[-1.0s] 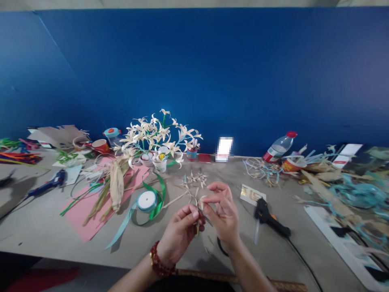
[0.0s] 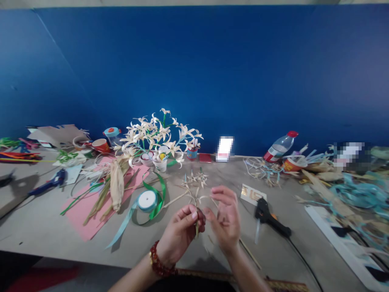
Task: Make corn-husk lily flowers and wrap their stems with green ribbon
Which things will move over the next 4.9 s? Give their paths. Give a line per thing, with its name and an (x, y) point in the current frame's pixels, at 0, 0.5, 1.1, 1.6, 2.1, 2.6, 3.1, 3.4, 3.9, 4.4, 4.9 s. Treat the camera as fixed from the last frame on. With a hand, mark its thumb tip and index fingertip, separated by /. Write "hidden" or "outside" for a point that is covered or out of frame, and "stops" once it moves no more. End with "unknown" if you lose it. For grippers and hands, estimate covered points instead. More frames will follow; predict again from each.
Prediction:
corn-husk lily flower: (197, 205) (201, 212) (203, 216) (203, 216) (203, 214) (202, 213) (200, 217) (200, 218) (191, 209) stops
left hand: (198, 213)/(196, 216) (201, 220)/(199, 220) (201, 225)/(199, 225) (202, 224)/(200, 224) (202, 224)/(200, 224) (201, 223)/(198, 223) (199, 222)/(199, 226) (199, 222)/(199, 225) (191, 215)/(192, 218) (189, 213)/(188, 213) (189, 214)/(188, 213)
right hand: (208, 205)/(210, 199) (205, 214)/(205, 214) (205, 218)/(206, 219) (205, 216)/(207, 220) (206, 216)/(207, 216) (205, 216)/(205, 217) (204, 219)/(204, 219) (213, 216)/(206, 219) (268, 221)/(269, 214) (272, 224)/(268, 216) (274, 227)/(274, 219)

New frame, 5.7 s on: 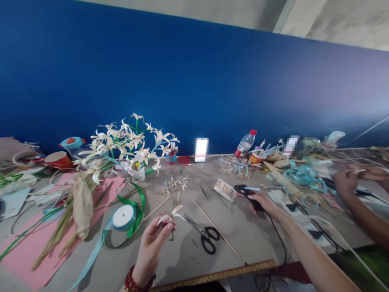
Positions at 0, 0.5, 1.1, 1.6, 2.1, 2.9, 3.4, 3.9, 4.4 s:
corn-husk lily flower: (171, 216) (176, 210) (174, 210) (173, 210) (173, 210) (173, 210) (172, 210) (158, 208) (156, 211)
black hot glue gun: (247, 193) (259, 200) (218, 241) (203, 240) (197, 237) (197, 237) (196, 235) (235, 202) (237, 204)
left hand: (171, 223)/(170, 223) (175, 218)/(174, 220) (175, 218)/(174, 220) (173, 217)/(172, 219) (173, 218)/(173, 220) (174, 218)/(172, 221) (173, 219)/(170, 223) (160, 218)/(157, 219) (159, 217)/(156, 219)
right hand: (248, 195)/(243, 196) (248, 208)/(244, 205) (207, 241)/(204, 243) (199, 242)/(196, 241) (195, 239)/(193, 239) (194, 241)/(194, 242) (195, 239)/(195, 239) (240, 209)/(239, 202) (242, 203)/(241, 199)

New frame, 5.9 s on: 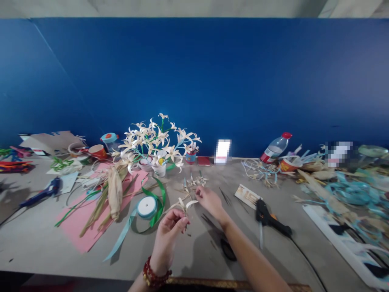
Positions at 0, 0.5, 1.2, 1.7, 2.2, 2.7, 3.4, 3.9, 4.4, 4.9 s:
corn-husk lily flower: (185, 208) (183, 209) (192, 205) (197, 206) (200, 209) (201, 210) (201, 210) (201, 210) (201, 212) (202, 218)
corn-husk petal: hidden (193, 188) (210, 211) (210, 215) (206, 214) (204, 212) hidden hidden hidden hidden
left hand: (187, 216)/(184, 219) (186, 216)/(182, 220) (193, 214)/(191, 216) (200, 214)/(197, 217) (203, 217)/(200, 220) (204, 218)/(199, 221) (204, 218)/(199, 221) (203, 218)/(199, 221) (202, 220)/(198, 222) (202, 221)/(199, 229)
right hand: (199, 195)/(197, 195) (193, 194)/(194, 189) (212, 206)/(212, 206) (212, 213)/(211, 214) (210, 213)/(209, 211) (210, 212)/(208, 210) (208, 212)/(205, 209) (210, 212)/(208, 208) (208, 217)/(206, 219) (208, 220)/(206, 223)

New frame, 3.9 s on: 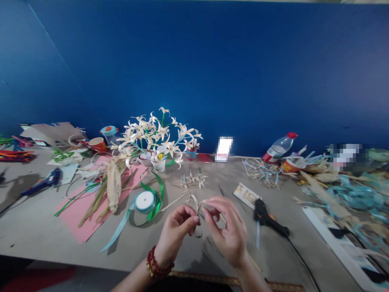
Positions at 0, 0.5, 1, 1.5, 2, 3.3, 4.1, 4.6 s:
corn-husk lily flower: (198, 208) (198, 210) (200, 216) (200, 217) (200, 217) (199, 211) (179, 201) (183, 205)
left hand: (200, 216)/(196, 218) (199, 218)/(195, 220) (199, 219)/(195, 226) (198, 219)/(195, 226) (198, 219)/(199, 226) (197, 218)/(195, 222) (178, 210)/(178, 210) (183, 213)/(184, 214)
right hand: (207, 210)/(206, 206) (205, 215)/(203, 217) (205, 218)/(203, 221) (205, 220)/(203, 223) (205, 220)/(204, 222) (202, 218)/(201, 219) (223, 216)/(219, 215) (270, 223)/(267, 213)

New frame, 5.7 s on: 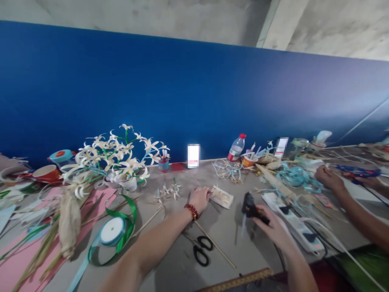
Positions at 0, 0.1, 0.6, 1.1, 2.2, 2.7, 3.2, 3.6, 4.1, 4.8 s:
corn-husk lily flower: (208, 191) (208, 192) (200, 189) (178, 204) (176, 204) (176, 204) (176, 205) (173, 208) (129, 217) (132, 218)
black hot glue gun: (251, 208) (269, 205) (248, 226) (194, 241) (191, 242) (191, 243) (193, 240) (197, 229) (233, 206) (228, 212)
left hand: (213, 196)/(211, 189) (212, 194)/(210, 188) (200, 194)/(200, 199) (176, 212)/(175, 214) (175, 215)/(174, 217) (175, 215)/(174, 217) (176, 214)/(175, 217) (174, 217)/(174, 220) (129, 227)/(130, 231) (131, 227)/(133, 232)
right hand: (254, 217)/(254, 208) (268, 216)/(269, 209) (235, 226)/(228, 224) (192, 240)/(192, 240) (189, 238)/(192, 245) (189, 239)/(195, 247) (189, 238)/(195, 245) (193, 232)/(194, 232) (237, 213)/(238, 208) (169, 198)/(166, 198)

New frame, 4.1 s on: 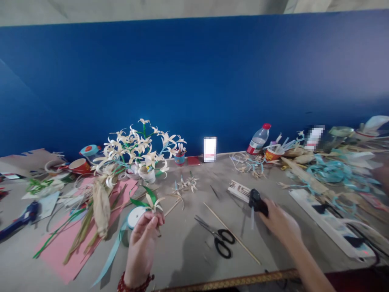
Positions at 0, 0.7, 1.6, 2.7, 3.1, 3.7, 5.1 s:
corn-husk lily flower: (154, 207) (157, 208) (182, 211) (186, 211) (186, 210) (187, 211) (184, 219)
corn-husk petal: hidden (185, 187) (191, 215) (188, 215) hidden hidden hidden
left hand: (155, 216)/(155, 220) (157, 217)/(158, 221) (183, 221)/(182, 221) (187, 221)/(187, 225) (188, 221)/(187, 226) (188, 222)/(187, 226) (182, 223)/(183, 226)
right hand: (261, 209)/(261, 204) (188, 191)/(184, 191) (192, 215)/(196, 217) (195, 218)/(193, 217) (195, 217)/(192, 218) (195, 219)/(191, 217) (193, 224)/(189, 220)

